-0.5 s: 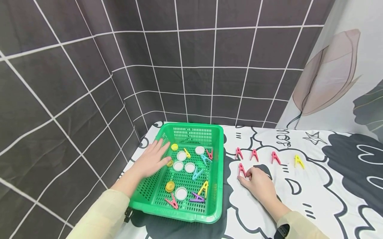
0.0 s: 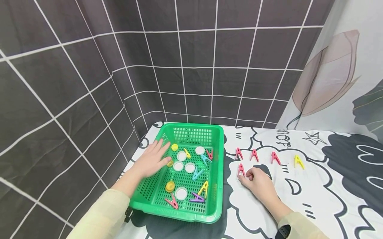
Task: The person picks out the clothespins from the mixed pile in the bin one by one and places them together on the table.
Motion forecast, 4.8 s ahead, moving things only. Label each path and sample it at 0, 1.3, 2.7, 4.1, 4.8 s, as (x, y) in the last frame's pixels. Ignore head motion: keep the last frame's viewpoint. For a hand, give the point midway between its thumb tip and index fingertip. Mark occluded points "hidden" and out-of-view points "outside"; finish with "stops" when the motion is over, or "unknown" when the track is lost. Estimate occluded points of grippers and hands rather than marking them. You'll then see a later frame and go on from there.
right hand: (247, 178) (207, 142) (172, 178) (169, 204) (168, 209)

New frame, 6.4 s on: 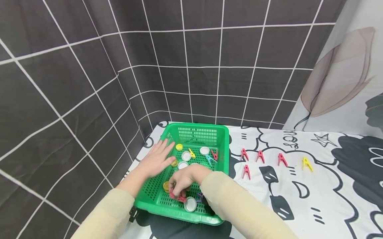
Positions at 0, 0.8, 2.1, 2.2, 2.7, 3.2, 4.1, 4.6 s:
pink clothespin: (178, 197) (188, 176) (228, 158) (230, 159) (247, 157) (261, 160) (264, 165) (268, 170)
right hand: (177, 198) (188, 175) (230, 156) (233, 156) (251, 156) (266, 160) (270, 170) (270, 174)

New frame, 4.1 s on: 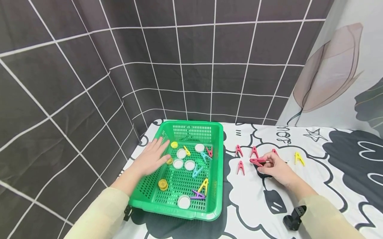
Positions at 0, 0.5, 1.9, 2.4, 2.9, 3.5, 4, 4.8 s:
pink clothespin: (258, 161) (262, 166) (256, 169) stops
right hand: (264, 165) (264, 169) (264, 166) (248, 152) (227, 145) (203, 151) (193, 171) (191, 194)

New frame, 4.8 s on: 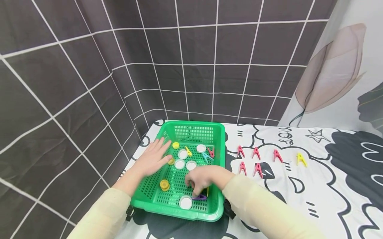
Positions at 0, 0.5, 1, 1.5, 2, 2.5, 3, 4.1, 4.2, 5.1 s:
purple clothespin: (200, 197) (204, 197) (205, 197) (192, 196) (184, 186) (187, 176) (199, 161) (234, 150) (240, 151) (271, 163)
right hand: (193, 194) (196, 202) (197, 203) (188, 196) (183, 184) (188, 172) (203, 158) (241, 152) (248, 154) (278, 168)

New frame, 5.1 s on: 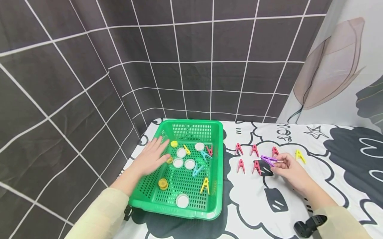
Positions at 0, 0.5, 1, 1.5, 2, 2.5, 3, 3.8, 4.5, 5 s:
purple clothespin: (269, 161) (279, 163) (282, 169) (280, 171) stops
right hand: (276, 165) (284, 168) (287, 174) (285, 176) (282, 161) (257, 148) (233, 142) (198, 154) (197, 176) (203, 186)

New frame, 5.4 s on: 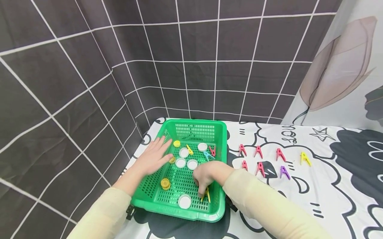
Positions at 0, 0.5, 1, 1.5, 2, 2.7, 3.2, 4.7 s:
yellow clothespin: (206, 195) (204, 205) (207, 206) (207, 210) (203, 206) (203, 176) (217, 165) (273, 162)
right hand: (205, 192) (202, 202) (202, 208) (201, 212) (199, 206) (199, 173) (216, 162) (279, 162)

